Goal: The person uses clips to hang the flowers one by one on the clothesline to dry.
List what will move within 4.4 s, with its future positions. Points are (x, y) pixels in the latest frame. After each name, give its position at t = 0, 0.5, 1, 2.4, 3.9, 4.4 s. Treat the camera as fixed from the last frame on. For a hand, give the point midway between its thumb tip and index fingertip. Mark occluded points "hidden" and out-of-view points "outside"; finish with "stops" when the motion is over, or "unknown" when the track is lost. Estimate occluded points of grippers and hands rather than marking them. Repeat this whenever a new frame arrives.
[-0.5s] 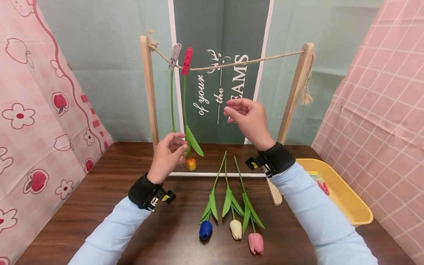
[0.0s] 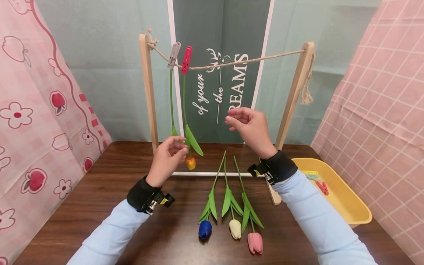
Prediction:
left hand: (189, 146) (190, 150) (190, 153) (195, 167) (195, 178) (195, 179)
right hand: (231, 116) (236, 124) (242, 133) (251, 151) (286, 160) (303, 161)

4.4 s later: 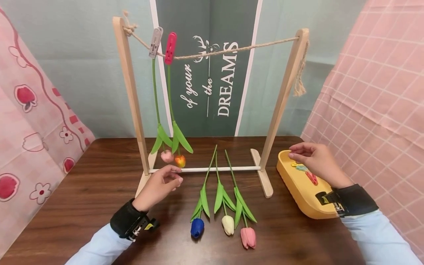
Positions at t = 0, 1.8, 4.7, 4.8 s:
red clothes clip: (311, 177) hidden hidden (311, 164)

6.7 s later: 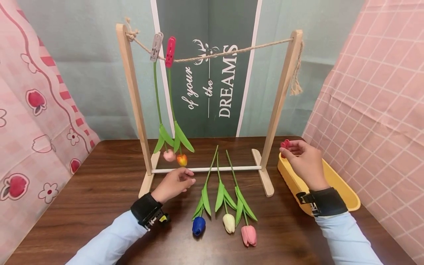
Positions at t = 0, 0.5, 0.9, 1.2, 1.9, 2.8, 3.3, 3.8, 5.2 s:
blue tulip: (205, 195) (205, 195) (205, 195) (205, 195) (205, 196) (203, 195) (204, 192) (201, 187) (197, 156)
red clothes clip: (286, 145) (276, 145) (269, 144) (264, 143) (257, 146) (248, 147) (244, 143) (239, 135) (226, 100)
left hand: (197, 180) (204, 180) (208, 179) (211, 178) (214, 179) (210, 179) (211, 174) (210, 169) (204, 144)
right hand: (290, 149) (280, 149) (273, 148) (267, 147) (259, 150) (251, 152) (247, 147) (243, 138) (230, 99)

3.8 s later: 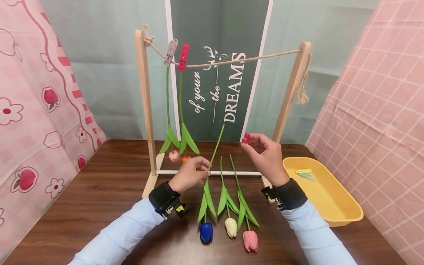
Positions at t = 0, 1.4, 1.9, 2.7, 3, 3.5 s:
blue tulip: (207, 188) (205, 157) (205, 148) (204, 138) (203, 136) (202, 135)
red clothes clip: (246, 140) (235, 105) (229, 86) (216, 56) (212, 52) (208, 49)
left hand: (215, 172) (211, 146) (211, 138) (209, 127) (208, 124) (207, 123)
right hand: (249, 143) (239, 104) (233, 83) (220, 51) (215, 44) (211, 39)

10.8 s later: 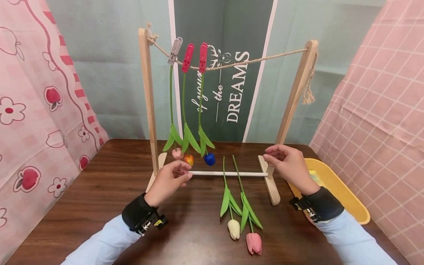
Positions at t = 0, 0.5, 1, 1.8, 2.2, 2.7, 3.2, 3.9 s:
left hand: (194, 174) (193, 177) (190, 180) (184, 183) (183, 184) (182, 188) stops
right hand: (270, 156) (284, 160) (301, 163) (319, 168) (319, 174) stops

